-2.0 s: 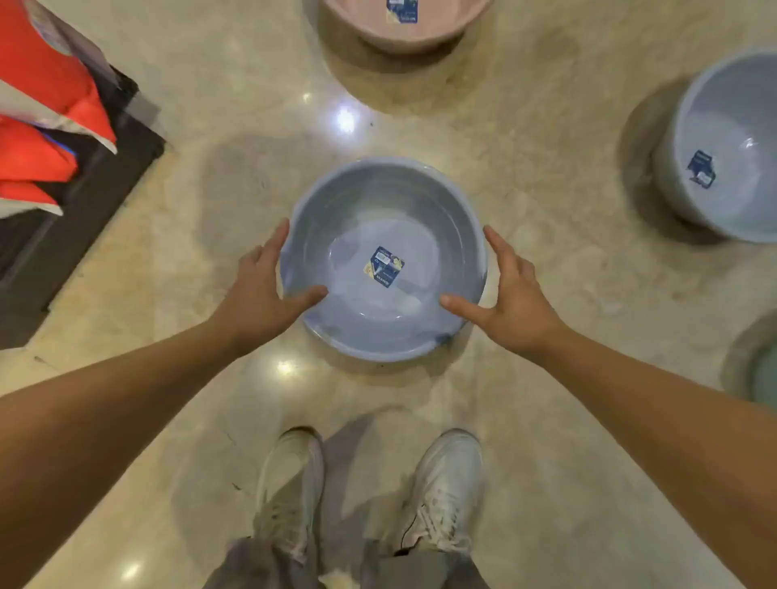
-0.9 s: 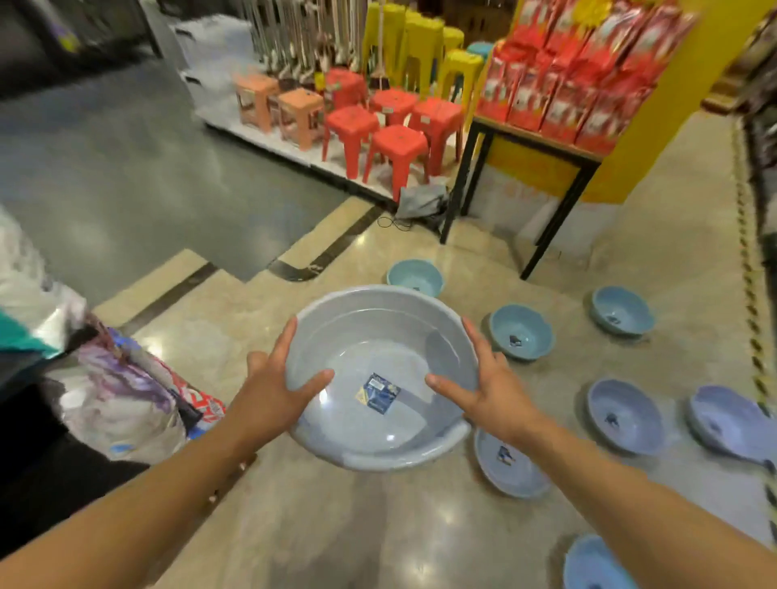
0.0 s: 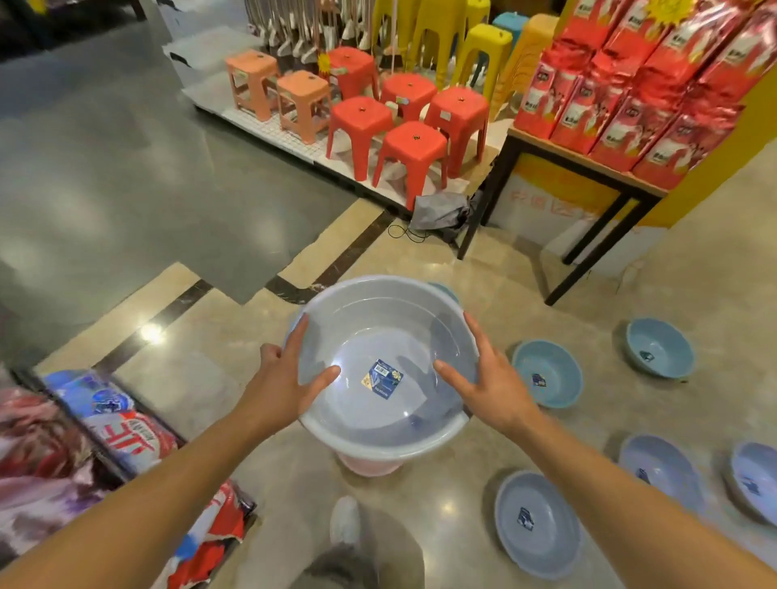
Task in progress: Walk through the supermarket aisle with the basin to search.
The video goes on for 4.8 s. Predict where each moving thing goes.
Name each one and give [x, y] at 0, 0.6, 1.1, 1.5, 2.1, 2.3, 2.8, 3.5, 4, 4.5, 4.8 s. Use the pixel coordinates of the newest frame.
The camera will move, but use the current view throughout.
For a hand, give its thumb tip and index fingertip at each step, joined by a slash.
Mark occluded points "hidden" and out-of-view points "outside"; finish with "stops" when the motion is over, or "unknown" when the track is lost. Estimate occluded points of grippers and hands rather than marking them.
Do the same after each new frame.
gray plastic basin: [382, 367] [381, 394] [376, 429] [374, 427] [393, 327] [407, 263] [463, 187] [475, 168] [441, 268] [429, 302] [430, 302]
left hand: [336, 364]/[302, 310] [355, 399]/[338, 380] [352, 444]/[337, 424] [351, 438]/[333, 417] [359, 320]/[342, 293] [362, 256]/[344, 217] [417, 176]/[407, 126] [447, 158]/[431, 143] [423, 264]/[416, 251] [409, 302]/[404, 285] [413, 302]/[407, 285]
right hand: [435, 362]/[466, 310] [405, 395]/[417, 370] [398, 435]/[406, 412] [395, 435]/[405, 411] [430, 323]/[452, 295] [458, 258]/[491, 223] [517, 175]/[555, 158] [510, 167]/[530, 154] [462, 274]/[475, 267] [448, 310]/[460, 302] [447, 311]/[460, 303]

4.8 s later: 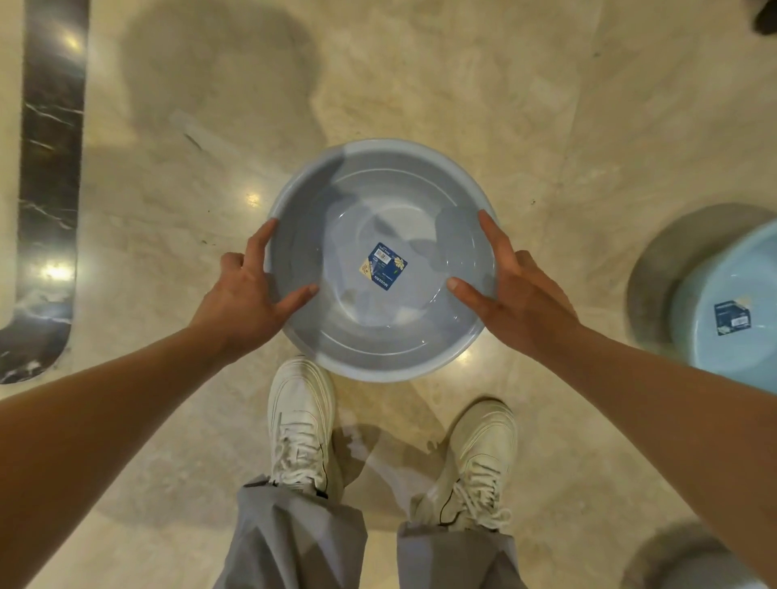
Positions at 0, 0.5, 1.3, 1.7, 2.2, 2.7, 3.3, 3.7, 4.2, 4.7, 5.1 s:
gray plastic basin: [381, 260] [446, 258] hidden hidden hidden outside outside outside hidden hidden hidden
left hand: [319, 288]/[271, 216] [339, 243]/[256, 100] unknown
right hand: [453, 276]/[489, 211] [582, 282]/[668, 160] unknown

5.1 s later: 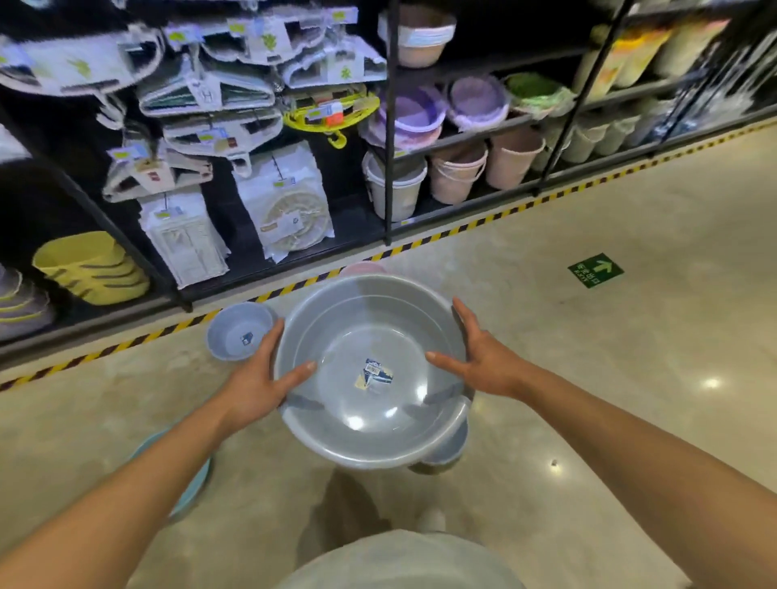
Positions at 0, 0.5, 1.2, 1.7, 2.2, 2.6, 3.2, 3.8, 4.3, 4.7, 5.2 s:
gray plastic basin: [373, 369] [460, 341] [429, 409] [427, 415] [417, 384] [342, 282] [126, 272] outside outside [88, 439] [151, 465]
left hand: [321, 361]/[291, 315] [423, 319]/[409, 285] [411, 403]/[400, 382] [414, 410]/[399, 389] [398, 375]/[383, 354] [301, 276]/[276, 256] [41, 287]/outside outside outside [60, 463]/[28, 490] [137, 484]/[109, 509]

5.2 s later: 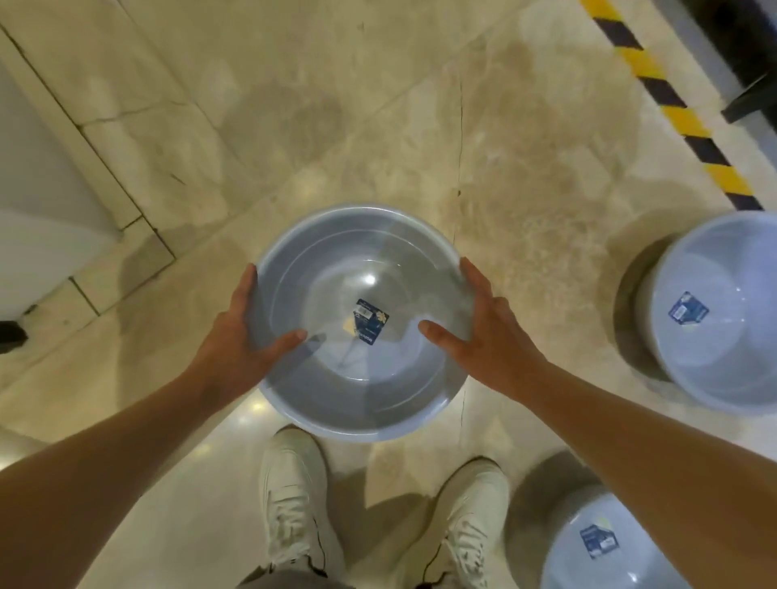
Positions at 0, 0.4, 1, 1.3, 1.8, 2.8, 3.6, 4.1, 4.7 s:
gray plastic basin: [361, 321] [359, 318] hidden hidden hidden hidden outside outside outside
right hand: [422, 323]/[467, 257] [410, 337]/[464, 265] unknown

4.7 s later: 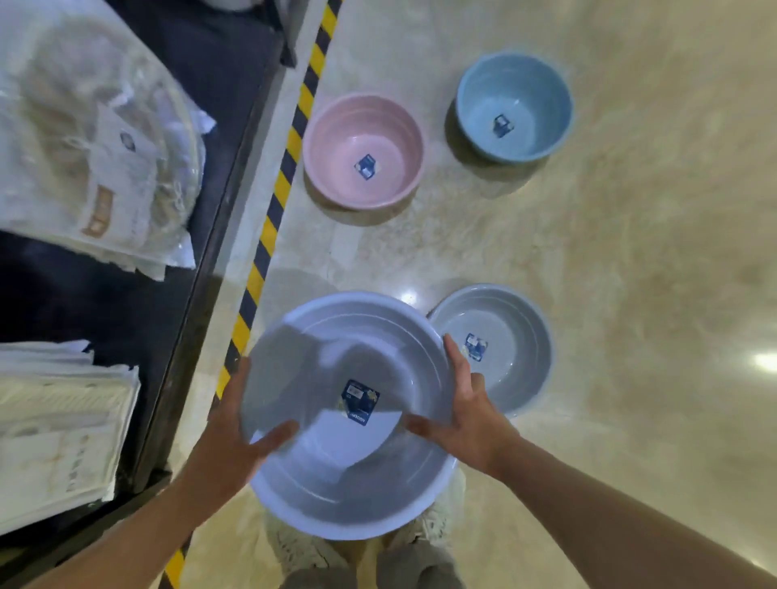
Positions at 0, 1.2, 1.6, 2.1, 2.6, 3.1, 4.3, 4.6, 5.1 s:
gray plastic basin: [348, 414] [495, 342] [499, 344] hidden hidden hidden [375, 111] [374, 114] outside
left hand: [293, 427]/[246, 355] [461, 338]/[453, 284] unknown
right hand: [401, 417]/[449, 333] [519, 368]/[569, 337] [533, 364]/[581, 334] unknown

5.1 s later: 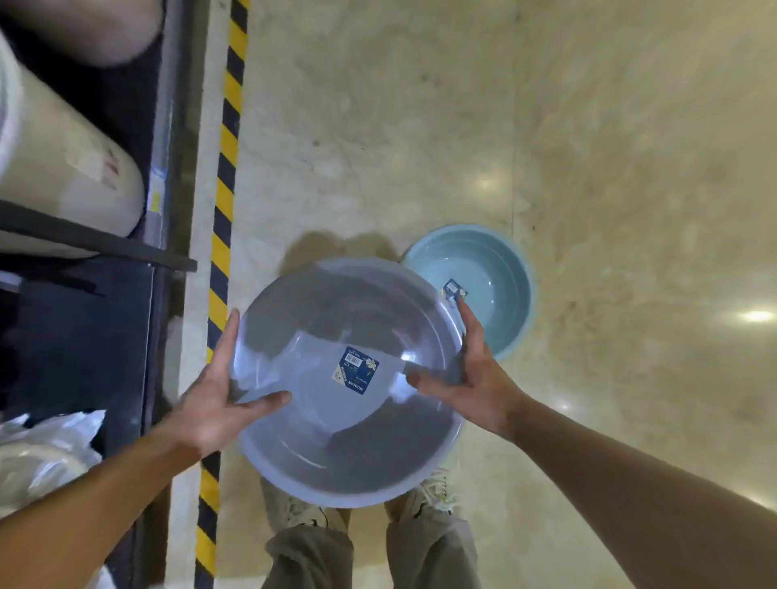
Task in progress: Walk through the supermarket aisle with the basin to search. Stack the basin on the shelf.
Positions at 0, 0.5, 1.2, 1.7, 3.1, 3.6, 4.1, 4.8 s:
gray plastic basin: [348, 380] [543, 287] [478, 298] [483, 299] hidden hidden hidden hidden
left hand: [292, 392]/[237, 302] [464, 285]/[432, 182] [441, 295]/[420, 230] [447, 283]/[420, 222] unknown
right hand: [416, 375]/[475, 290] [625, 291]/[661, 237] [516, 310]/[552, 277] [523, 313]/[570, 277] unknown

